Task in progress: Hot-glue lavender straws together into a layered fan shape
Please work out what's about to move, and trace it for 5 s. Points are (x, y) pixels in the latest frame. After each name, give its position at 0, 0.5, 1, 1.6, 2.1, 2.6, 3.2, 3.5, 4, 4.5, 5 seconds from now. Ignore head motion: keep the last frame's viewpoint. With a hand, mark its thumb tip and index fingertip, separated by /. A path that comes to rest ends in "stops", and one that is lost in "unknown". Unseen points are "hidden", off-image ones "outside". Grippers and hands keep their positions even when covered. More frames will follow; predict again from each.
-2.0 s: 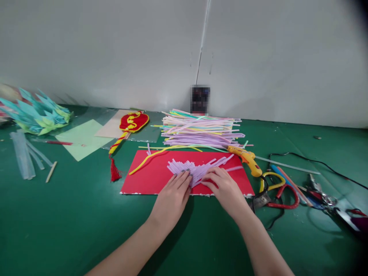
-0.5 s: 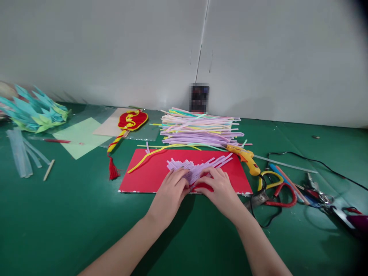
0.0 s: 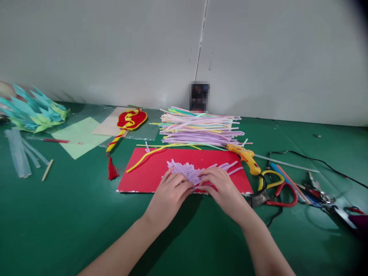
single lavender straw: (195, 187) (195, 189) (198, 181) (197, 182) (194, 181) (193, 184) (195, 188) (196, 189) (195, 200) (194, 205) (191, 190)
left hand: (191, 189)/(194, 189) (186, 185)/(189, 188) (185, 182)/(189, 181) (188, 184)/(191, 185) (184, 181)/(186, 184) (188, 185)/(188, 185) (192, 189)/(192, 189) (192, 190)/(192, 191) (192, 202)/(192, 207) (191, 204)/(191, 208) (186, 189)/(189, 192)
right hand: (202, 185)/(201, 186) (198, 187)/(196, 186) (200, 180)/(198, 181) (204, 182)/(198, 183) (198, 183)/(197, 184) (198, 185)/(196, 185) (201, 186)/(198, 187) (201, 188)/(198, 190) (199, 196)/(197, 199) (197, 200)/(196, 203) (196, 187)/(193, 189)

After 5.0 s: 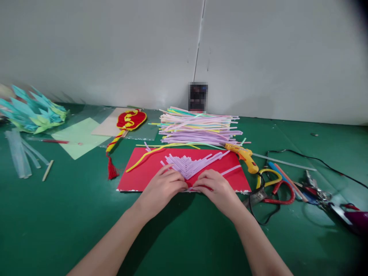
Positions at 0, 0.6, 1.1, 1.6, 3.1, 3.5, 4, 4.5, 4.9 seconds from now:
single lavender straw: (190, 189) (187, 186) (190, 178) (189, 185) (189, 180) (189, 181) (189, 181) (197, 176) (198, 175)
left hand: (185, 187)/(188, 190) (185, 181)/(191, 174) (182, 183)/(192, 179) (185, 182)/(193, 173) (185, 180)/(186, 173) (183, 179)/(180, 173) (183, 177)/(183, 164) (184, 178)/(186, 165) (187, 180)/(189, 167)
right hand: (195, 186)/(193, 188) (192, 183)/(188, 186) (190, 187)/(188, 189) (193, 182)/(191, 184) (196, 175)/(194, 173) (196, 175)/(194, 173) (197, 175)/(194, 173) (222, 165)/(217, 160) (247, 155)/(249, 158)

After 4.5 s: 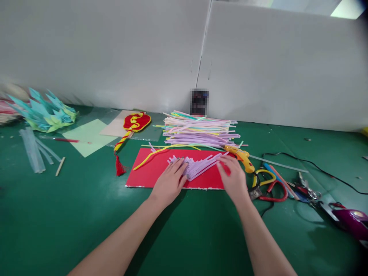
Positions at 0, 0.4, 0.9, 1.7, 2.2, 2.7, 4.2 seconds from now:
yellow hot glue gun: (242, 156) (241, 155) (259, 145) (226, 157) (223, 159) (220, 159) (217, 160)
left hand: (186, 176)/(188, 164) (189, 178)/(191, 166) (189, 178)/(190, 167) (190, 181)/(190, 165) (190, 184)/(193, 173) (190, 184)/(196, 174) (172, 166)/(174, 164)
right hand: (221, 164)/(217, 160) (245, 157)/(246, 160) (261, 153)/(262, 153) (220, 167)/(221, 165) (218, 169)/(220, 169) (216, 168)/(221, 172) (216, 172)/(222, 173)

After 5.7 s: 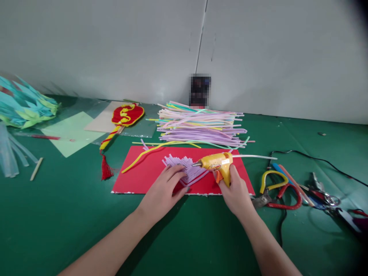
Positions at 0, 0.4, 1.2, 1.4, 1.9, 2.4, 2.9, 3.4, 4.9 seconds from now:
yellow hot glue gun: (219, 163) (220, 163) (228, 162) (224, 164) (219, 170) (217, 171) (218, 171) (218, 172) (225, 169)
single lavender straw: (197, 179) (197, 179) (198, 178) (197, 179) (192, 183) (191, 184) (191, 184) (191, 184) (194, 181)
right hand: (220, 177)/(224, 176) (220, 176)/(224, 176) (219, 177)/(231, 172) (219, 178)/(229, 171) (222, 184)/(225, 172) (223, 185)/(222, 174) (224, 184)/(222, 175) (225, 184)/(222, 176) (229, 183)/(230, 173)

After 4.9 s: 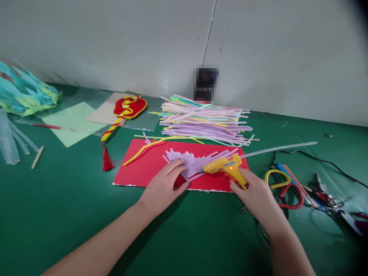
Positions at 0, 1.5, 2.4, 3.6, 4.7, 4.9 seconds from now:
yellow hot glue gun: (228, 166) (232, 166) (238, 164) (241, 164) (249, 163) (253, 162)
right hand: (232, 180)/(233, 171) (235, 179)/(235, 171) (240, 177)/(241, 170) (245, 178)/(246, 169) (249, 176)/(255, 168) (251, 175)/(257, 169)

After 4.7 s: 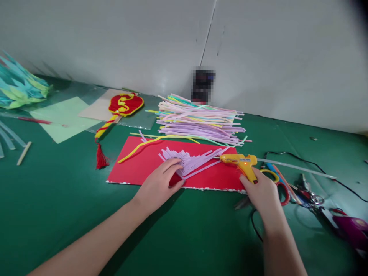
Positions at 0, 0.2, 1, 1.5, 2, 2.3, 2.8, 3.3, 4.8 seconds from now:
yellow hot glue gun: (243, 163) (246, 162) (256, 164) stops
right hand: (242, 175)/(247, 168) (244, 174)/(249, 169) (248, 166)/(266, 168) (218, 162)/(212, 158) (213, 165)/(207, 161) (214, 163)/(208, 160) (213, 163)/(207, 161) (213, 163)/(208, 160) (202, 170)/(201, 159)

